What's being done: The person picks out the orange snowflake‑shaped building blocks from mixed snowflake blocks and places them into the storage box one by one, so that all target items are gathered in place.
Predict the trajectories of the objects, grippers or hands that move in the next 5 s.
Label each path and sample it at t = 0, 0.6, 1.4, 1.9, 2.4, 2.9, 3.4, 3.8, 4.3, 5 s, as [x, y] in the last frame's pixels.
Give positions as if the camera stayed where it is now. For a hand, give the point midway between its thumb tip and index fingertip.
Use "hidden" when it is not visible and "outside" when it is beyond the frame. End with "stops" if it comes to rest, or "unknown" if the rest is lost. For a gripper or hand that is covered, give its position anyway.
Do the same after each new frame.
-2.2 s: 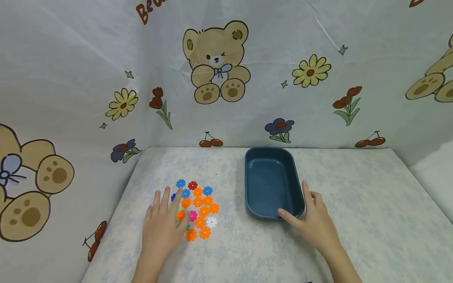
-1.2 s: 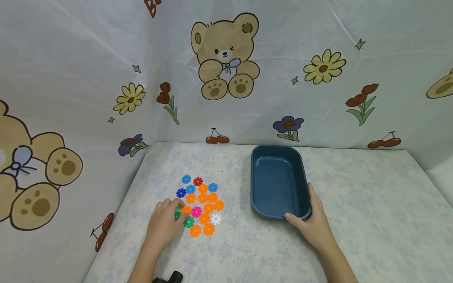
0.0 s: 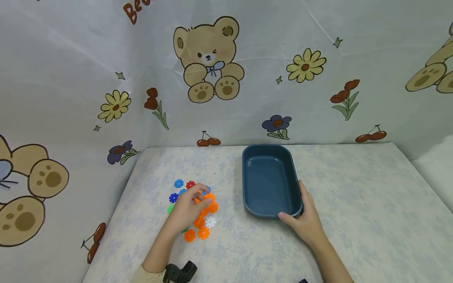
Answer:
orange snowflake block: [214, 195] [264, 167] [276, 161] [273, 168] stops
orange snowflake block: [203, 233] [203, 233] [203, 233] [203, 233] [203, 233] [203, 233] [203, 233] [203, 233] [205, 233] [226, 216]
left hand: [214, 198] [268, 164] [280, 160] [278, 167] [284, 161] [245, 166] [197, 214] [207, 236] [208, 238] [228, 216]

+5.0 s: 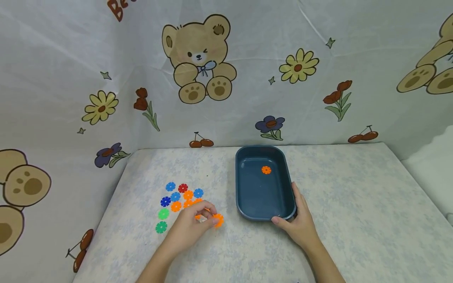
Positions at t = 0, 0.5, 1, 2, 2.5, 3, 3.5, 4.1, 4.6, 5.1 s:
orange snowflake block: [218, 220] [258, 186] [267, 182] [268, 179] stops
orange snowflake block: [182, 240] [182, 240] [182, 240] [182, 240] [182, 240] [182, 240] [182, 240] [182, 238] [184, 239] [219, 216]
left hand: [221, 220] [261, 187] [271, 181] [270, 178] [265, 172] [191, 207] [185, 246] [185, 243] [189, 244] [222, 217]

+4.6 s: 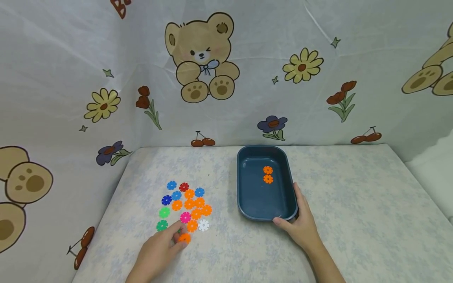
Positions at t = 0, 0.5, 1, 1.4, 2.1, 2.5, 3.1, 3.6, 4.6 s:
orange snowflake block: [185, 238] [220, 216] [263, 194] [269, 190] [272, 186] stops
left hand: [189, 244] [223, 217] [267, 193] [275, 190] [275, 187] [279, 183] [231, 228] [195, 229] [196, 231]

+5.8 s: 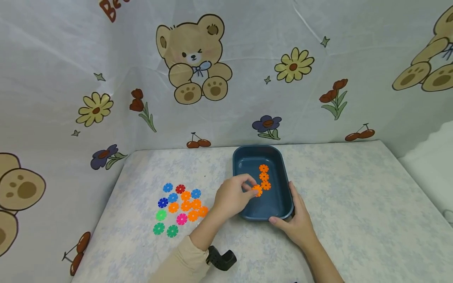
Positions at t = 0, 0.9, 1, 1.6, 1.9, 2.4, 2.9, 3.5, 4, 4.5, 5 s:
orange snowflake block: [257, 190] [268, 195] stops
left hand: [261, 191] [271, 194] [271, 194] [271, 193] [271, 191] [260, 183] [205, 207] [203, 209] [206, 212] [210, 214] [211, 214]

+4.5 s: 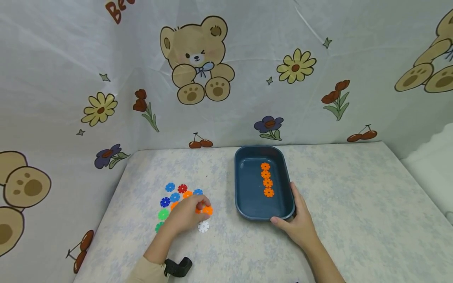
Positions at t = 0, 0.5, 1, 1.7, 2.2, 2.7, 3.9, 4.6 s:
orange snowflake block: [208, 210] [207, 209] [224, 206] [265, 201] [271, 213] stops
left hand: [212, 214] [213, 214] [231, 208] [272, 203] [277, 211] [277, 209] [199, 208] [204, 202]

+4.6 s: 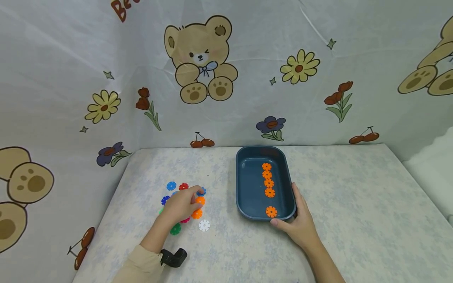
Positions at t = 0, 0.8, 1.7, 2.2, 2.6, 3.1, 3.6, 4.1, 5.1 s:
orange snowflake block: [201, 201] [207, 202] [255, 167] [260, 168] [258, 170] stops
left hand: [205, 201] [209, 205] [258, 165] [263, 166] [260, 168] [263, 165] [233, 175] [198, 212] [200, 216]

